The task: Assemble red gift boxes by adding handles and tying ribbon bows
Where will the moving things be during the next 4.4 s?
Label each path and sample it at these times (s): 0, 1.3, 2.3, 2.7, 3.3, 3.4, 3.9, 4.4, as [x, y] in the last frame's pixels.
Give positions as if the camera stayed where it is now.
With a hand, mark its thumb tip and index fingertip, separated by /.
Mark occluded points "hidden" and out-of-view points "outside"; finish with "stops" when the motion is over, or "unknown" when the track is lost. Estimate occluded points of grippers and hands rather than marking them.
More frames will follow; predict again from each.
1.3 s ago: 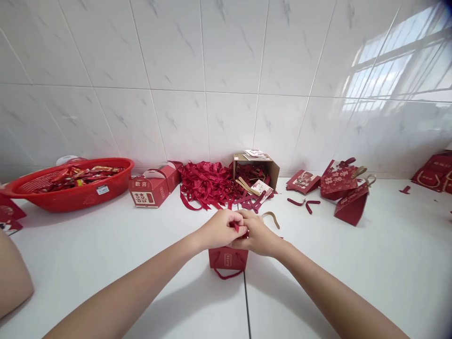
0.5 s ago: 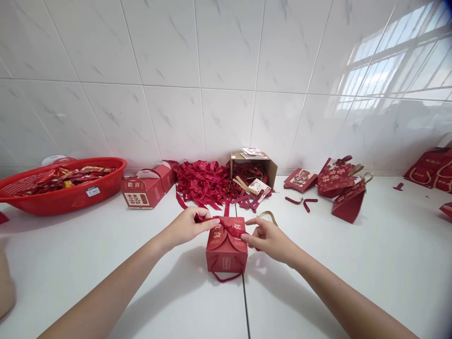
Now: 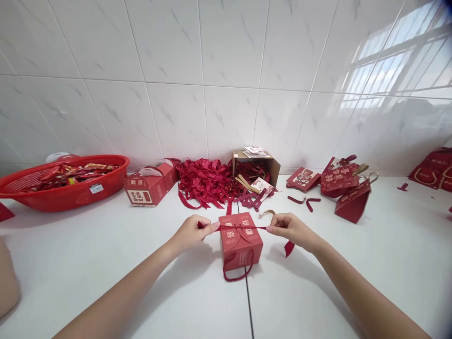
red gift box with rope handles: [240, 241] [249, 243] [246, 244] [246, 246] stops
red satin ribbon: [239, 227] [247, 206] [244, 227] [253, 232] [253, 232] [253, 232] [255, 231] [250, 222]
left hand: [223, 223]/[199, 233] [250, 150]/[255, 153] [222, 216]/[218, 203] [251, 235]/[253, 221] [252, 238]/[254, 222] stops
right hand: [265, 225]/[276, 232] [268, 155]/[258, 161] [285, 200]/[291, 209] [266, 234]/[285, 241] [269, 232]/[289, 238] [269, 230]/[289, 237] [268, 227]/[285, 233] [258, 213]/[273, 221]

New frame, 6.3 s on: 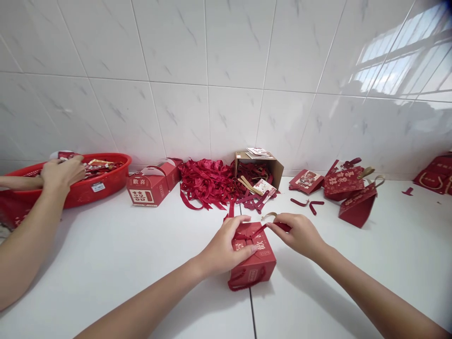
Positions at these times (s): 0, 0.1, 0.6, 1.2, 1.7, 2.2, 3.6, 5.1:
red satin ribbon: [253, 234] [252, 235] [248, 239] [252, 240] [268, 233] [268, 234] [254, 227] [246, 226]
left hand: [256, 249]/[250, 219] [252, 241]/[240, 211] [234, 228]/[219, 244] [234, 237]/[234, 237] [259, 246]/[252, 247] [250, 227]/[254, 227] [240, 213]/[245, 205] [242, 227]/[246, 218]
right hand: [268, 223]/[277, 232] [270, 226]/[273, 232] [277, 240]/[290, 254] [277, 239]/[270, 232] [283, 236]/[285, 239] [288, 278]/[301, 283] [257, 230]/[253, 230] [248, 230]/[244, 232]

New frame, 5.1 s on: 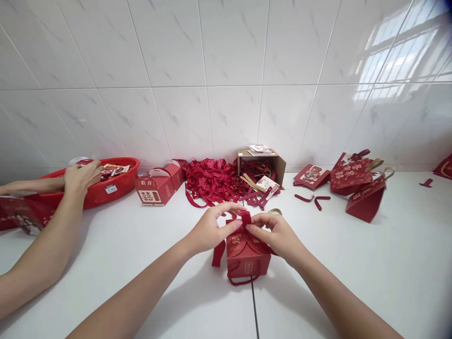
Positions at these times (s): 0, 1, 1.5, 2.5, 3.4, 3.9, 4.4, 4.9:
red satin ribbon: [244, 221] [244, 224] [243, 224] [244, 229] stops
left hand: [241, 222]/[244, 214] [236, 212]/[240, 216] [235, 213]/[240, 216] [233, 232]/[223, 238] [245, 223]/[243, 216] [241, 239]/[236, 239] [236, 231]/[228, 239] [237, 222]/[227, 227]
right hand: [247, 225]/[243, 227] [247, 224]/[250, 231] [244, 227]/[242, 219] [246, 227]/[241, 229] [244, 223]/[249, 244] [243, 225]/[244, 229] [246, 233]/[241, 235] [243, 226]/[241, 238]

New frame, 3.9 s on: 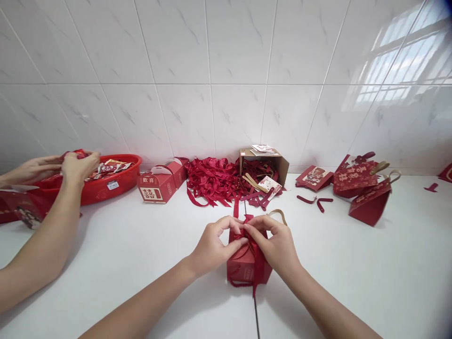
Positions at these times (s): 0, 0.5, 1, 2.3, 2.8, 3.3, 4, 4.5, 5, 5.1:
red gift box with rope handles: [249, 259] [248, 258] [245, 257] [250, 271] [251, 270] [251, 270] [250, 272] [249, 270] stops
red satin ribbon: [246, 232] [246, 231] [247, 229] [254, 251] [249, 254] stops
left hand: [243, 239]/[238, 239] [238, 231]/[230, 239] [240, 222]/[230, 227] [246, 248]/[251, 250] [239, 246]/[248, 244] [238, 250]/[246, 249] [243, 255]/[247, 249] [249, 250]/[251, 246] [249, 254]/[246, 245] [251, 256]/[245, 246]
right hand: [246, 225]/[246, 230] [249, 233]/[243, 236] [246, 226]/[244, 238] [257, 264]/[262, 244] [266, 246]/[244, 252] [261, 254]/[243, 264] [260, 259]/[245, 264] [262, 260]/[245, 264] [262, 252]/[245, 261] [261, 253]/[245, 262]

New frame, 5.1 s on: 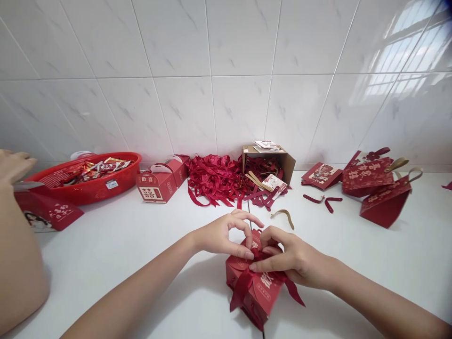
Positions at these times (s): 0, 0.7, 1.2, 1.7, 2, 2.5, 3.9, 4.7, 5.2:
red gift box with rope handles: [255, 281] [256, 274] [256, 275] [255, 265] [256, 264] [257, 262] [256, 258] [260, 257] [263, 257]
red satin ribbon: [254, 263] [255, 259] [255, 259] [261, 247] [261, 247] [263, 245] [263, 242] [266, 239] [262, 243]
left hand: [257, 267]/[250, 254] [255, 257]/[249, 257] [259, 245]/[251, 255] [265, 241]/[251, 236] [266, 245]/[252, 241] [263, 243]/[247, 238] [265, 241]/[244, 241] [264, 247]/[245, 238] [263, 235]/[257, 242]
right hand: [268, 263]/[251, 272] [267, 270]/[252, 272] [266, 270]/[253, 272] [272, 245]/[271, 243] [271, 245]/[268, 238] [277, 239]/[290, 243] [277, 243]/[272, 245] [281, 237]/[282, 244] [270, 242]/[264, 242]

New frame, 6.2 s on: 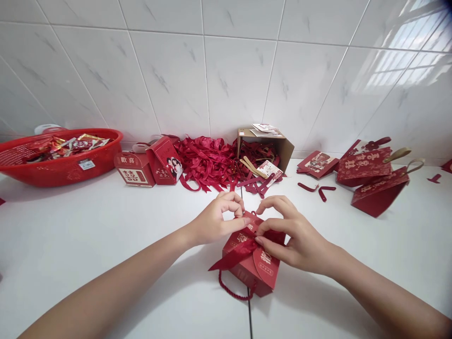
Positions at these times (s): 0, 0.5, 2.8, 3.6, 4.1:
red gift box with rope handles: [253, 255] [251, 253] [334, 171] stops
red satin ribbon: [252, 241] [248, 239] [342, 160] stops
left hand: [251, 219]/[236, 228] [223, 194]/[223, 200] [224, 204]/[223, 198] stops
right hand: [263, 237]/[260, 242] [259, 237]/[250, 233] unknown

